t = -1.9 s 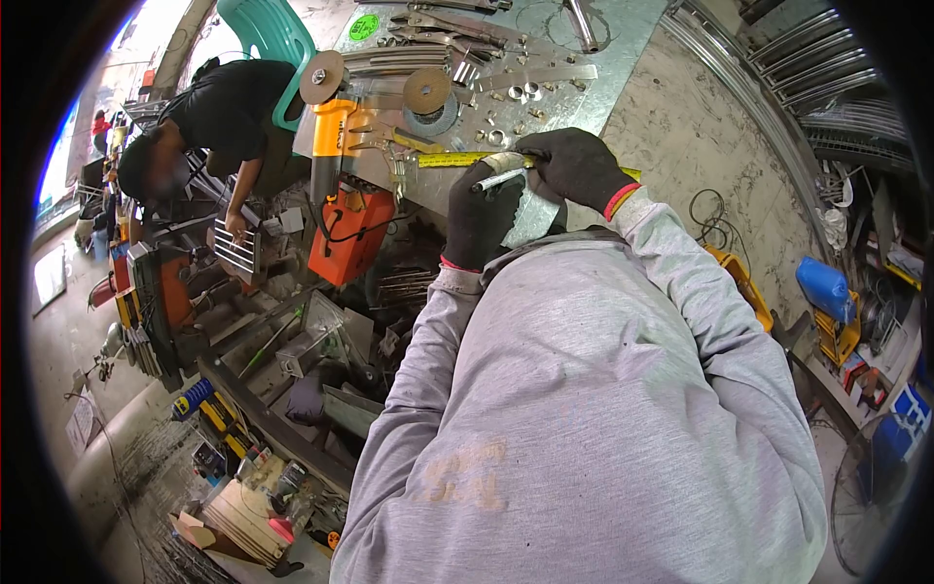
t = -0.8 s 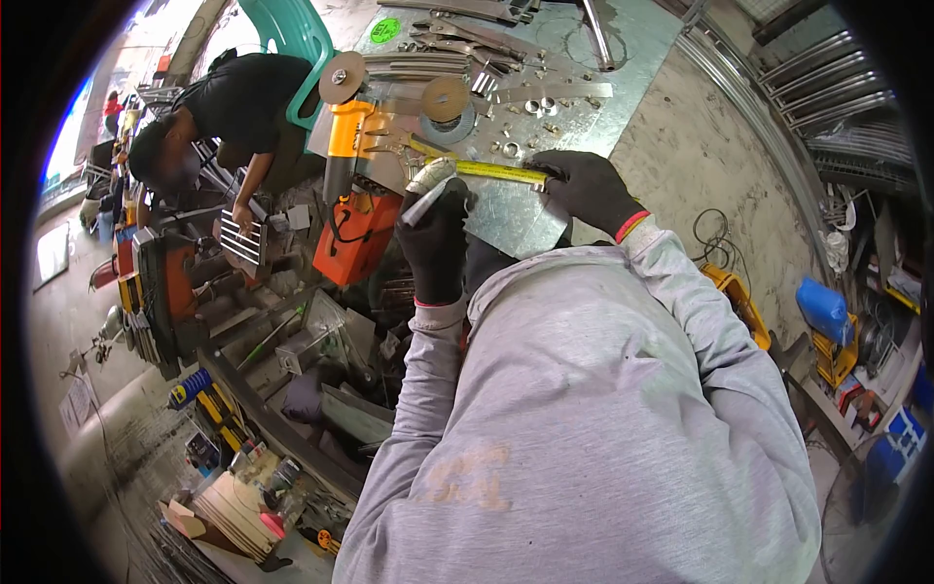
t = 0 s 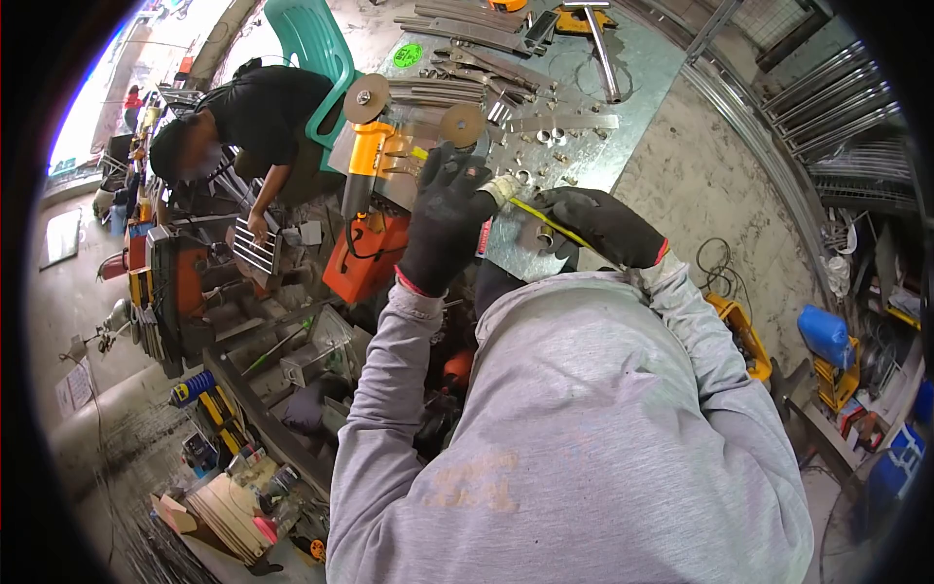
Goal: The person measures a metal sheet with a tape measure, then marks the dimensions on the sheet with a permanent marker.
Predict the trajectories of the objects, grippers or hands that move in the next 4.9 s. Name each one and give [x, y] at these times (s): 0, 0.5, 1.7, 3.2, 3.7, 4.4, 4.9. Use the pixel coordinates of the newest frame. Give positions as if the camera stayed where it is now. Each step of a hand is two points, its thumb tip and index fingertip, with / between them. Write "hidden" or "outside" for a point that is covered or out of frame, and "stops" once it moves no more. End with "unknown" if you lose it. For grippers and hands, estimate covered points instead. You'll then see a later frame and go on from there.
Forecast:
yellow measuring tape strip: [537, 215] [520, 121] [584, 123] [569, 184] stops
white and red permanent marker: [486, 234] [432, 205] [486, 184] [501, 183] stops
short steel tube piece: [544, 238] [546, 195] [553, 182] hidden hidden hidden hidden
left hand: [491, 199]/[506, 185] [475, 203]/[477, 189] [517, 177]/[521, 164] [532, 197]/[510, 151] [536, 205]/[517, 159] [532, 204]/[507, 163] [526, 206]/[518, 175]
right hand: [560, 206]/[536, 203] [568, 198]/[551, 165] [568, 191]/[558, 173] [567, 186]/[547, 183] [563, 208]/[550, 189] [568, 206]/[547, 182] [568, 218]/[552, 184]

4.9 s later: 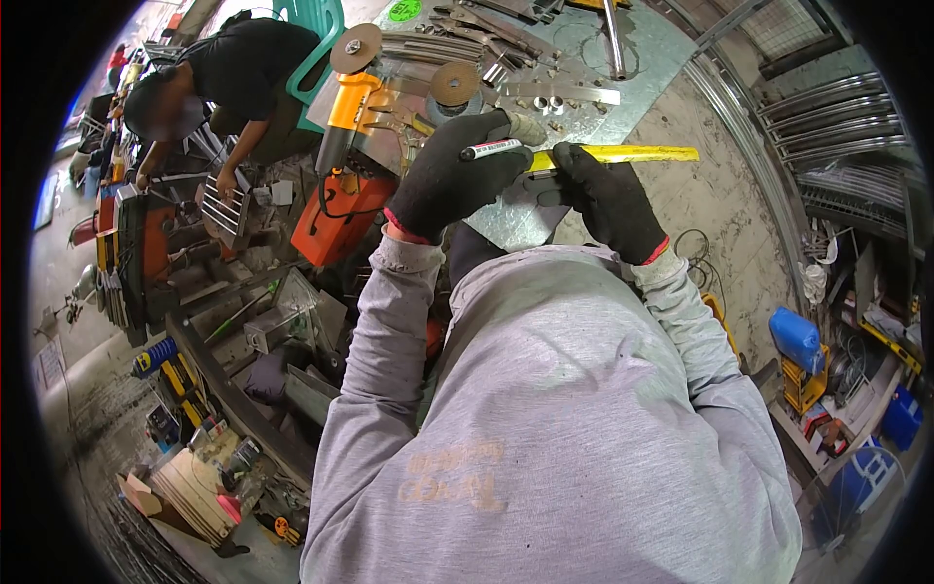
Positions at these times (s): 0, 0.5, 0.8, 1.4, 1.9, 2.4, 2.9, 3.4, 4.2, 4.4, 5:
white and red permanent marker: [492, 149] [492, 150] [419, 174] [494, 226] [505, 221] [503, 217] [450, 233] [463, 154] [484, 162] stops
left hand: [521, 169]/[516, 136] [520, 162]/[520, 134] [478, 147]/[479, 126] [519, 215]/[515, 178] [533, 213]/[526, 172] [527, 204]/[523, 167] [479, 204]/[477, 178] [459, 150]/[458, 127] [490, 165]/[477, 163] [490, 168]/[481, 161] [485, 176]/[477, 166]
right hand: [563, 188]/[549, 150] [558, 167]/[546, 168] [572, 152]/[554, 158] [561, 167]/[551, 145] [565, 157]/[552, 158] [562, 155]/[550, 156] [584, 132]/[552, 138] [577, 136]/[549, 142] [573, 144]/[547, 152] stops

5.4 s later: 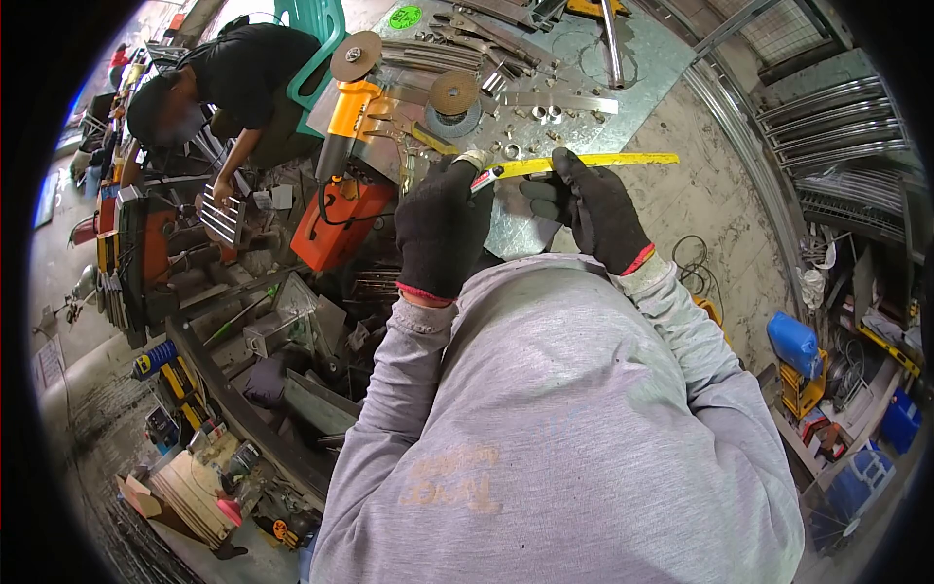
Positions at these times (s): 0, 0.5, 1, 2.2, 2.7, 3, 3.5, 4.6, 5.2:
white and red permanent marker: [486, 178] [484, 178] [446, 178] [466, 179] [428, 205] [508, 219] [515, 211] [504, 206] [487, 207]
left hand: [484, 186]/[479, 170] [487, 186]/[474, 176] [469, 177]/[466, 162] [470, 183]/[465, 176] [471, 188]/[473, 159] [518, 222]/[523, 182] [529, 214]/[534, 178] [522, 207]/[520, 179] [507, 207]/[500, 172]

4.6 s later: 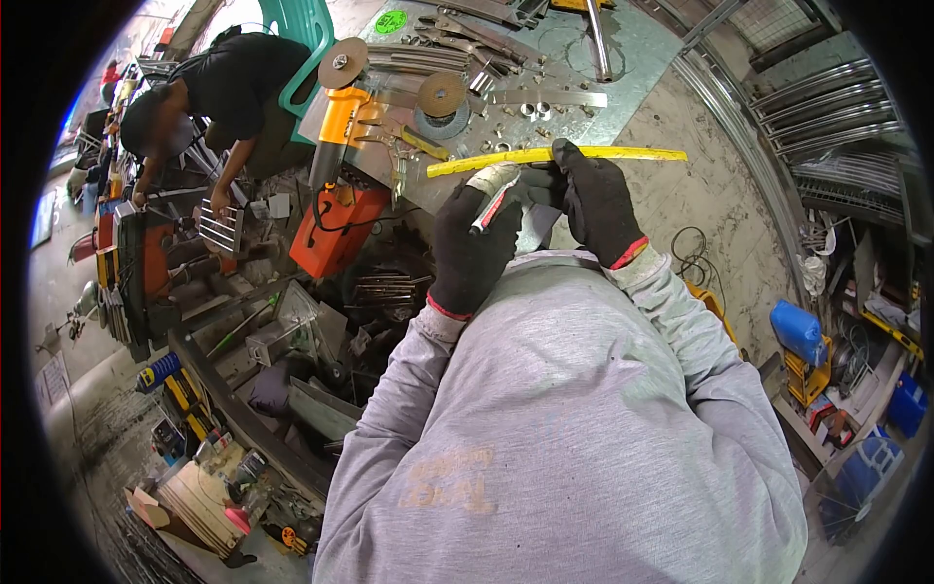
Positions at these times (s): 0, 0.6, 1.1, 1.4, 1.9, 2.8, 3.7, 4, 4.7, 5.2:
yellow measuring tape strip: [555, 153] [549, 148] [529, 149] [541, 160] stops
white and red permanent marker: [495, 204] [477, 206] [452, 206] [462, 207] [463, 209] [448, 197] [502, 239] stops
left hand: [513, 205]/[509, 176] [498, 205]/[489, 171] [474, 209]/[476, 188] [489, 214]/[491, 202] [488, 215]/[494, 204] [470, 195]/[468, 171] [517, 233]/[517, 203] stops
right hand: [564, 145]/[543, 159] [551, 152]/[533, 178] [554, 155]/[541, 172] [544, 158]/[529, 184] [538, 170]/[527, 192] [538, 168]/[527, 192] [543, 158]/[538, 185] stops

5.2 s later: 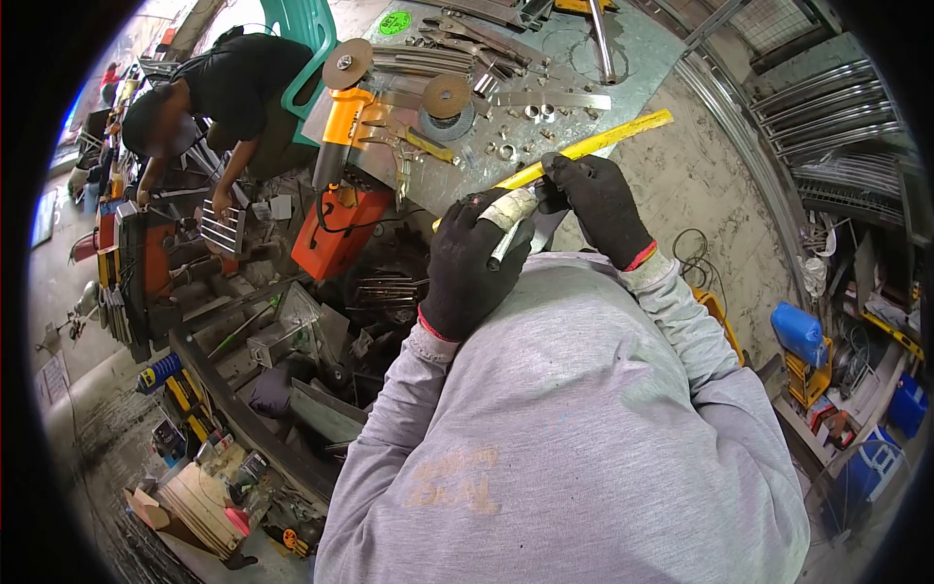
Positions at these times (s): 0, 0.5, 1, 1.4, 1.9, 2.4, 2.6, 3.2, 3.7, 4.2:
yellow measuring tape strip: [550, 162] [554, 161] [554, 162] [553, 162] [555, 161] [558, 164] [553, 167] [435, 102] [444, 105] [431, 111]
white and red permanent marker: [505, 241] [498, 242] [493, 245] [505, 248] [505, 249] [470, 244] [483, 217] [412, 205] [414, 209] [405, 214]
short steel tube piece: hidden hidden hidden hidden hidden hidden hidden [549, 175] [576, 139] hidden
left hand: [525, 236]/[524, 203] [514, 232]/[511, 203] [510, 234]/[512, 207] [524, 241]/[527, 214] [523, 239]/[526, 213] [494, 223]/[486, 195] [498, 213]/[489, 178] [426, 193]/[414, 172] [430, 203]/[417, 178] [420, 209]/[408, 186]
right hand: [552, 161]/[544, 185] [557, 157]/[544, 177] [559, 157]/[545, 177] [557, 161]/[545, 181] [554, 161]/[543, 184] [559, 160]/[545, 176] [559, 161]/[545, 179] [568, 182]/[555, 180] [576, 143]/[579, 134] [578, 137]/[578, 126]

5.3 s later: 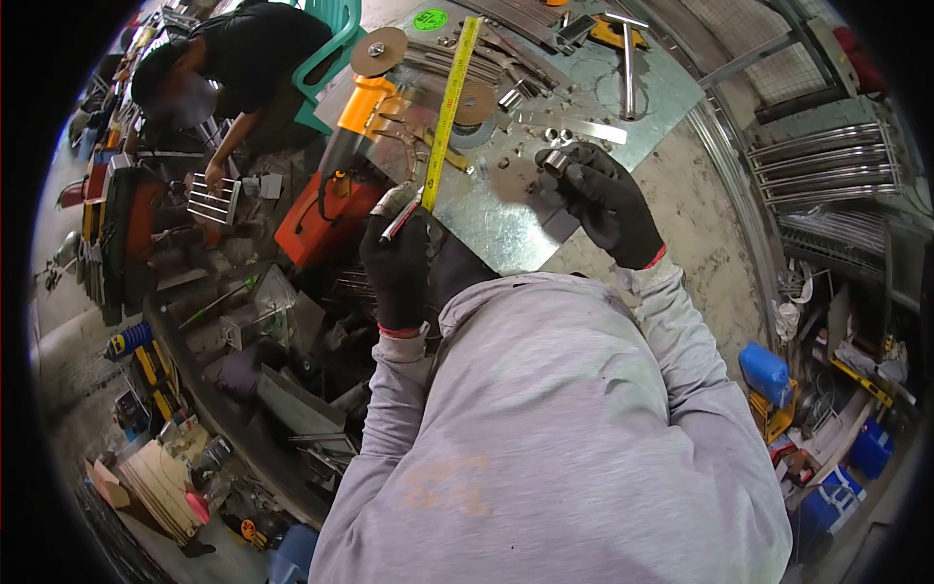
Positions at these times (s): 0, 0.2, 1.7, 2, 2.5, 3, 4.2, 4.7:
yellow measuring tape strip: [447, 117] [454, 105] [561, 210] [568, 216] [568, 214] [573, 209] stops
white and red permanent marker: [401, 218] [406, 213] [481, 251] [479, 253] [466, 246] [487, 267] stops
short steel tube piece: [555, 161] [555, 168] [535, 233] [540, 239] [545, 234] [549, 228] stops
left hand: [418, 215]/[408, 192] [426, 204]/[416, 185] [492, 249]/[503, 218] [496, 254]/[505, 219] [483, 246]/[476, 210] [497, 266]/[504, 234] [492, 262]/[506, 228] [503, 255]/[512, 223]
right hand: [581, 166]/[562, 151] [577, 174]/[557, 163] [560, 214]/[535, 218] [565, 214]/[544, 223] [573, 216]/[551, 218] [580, 208]/[558, 209] stops

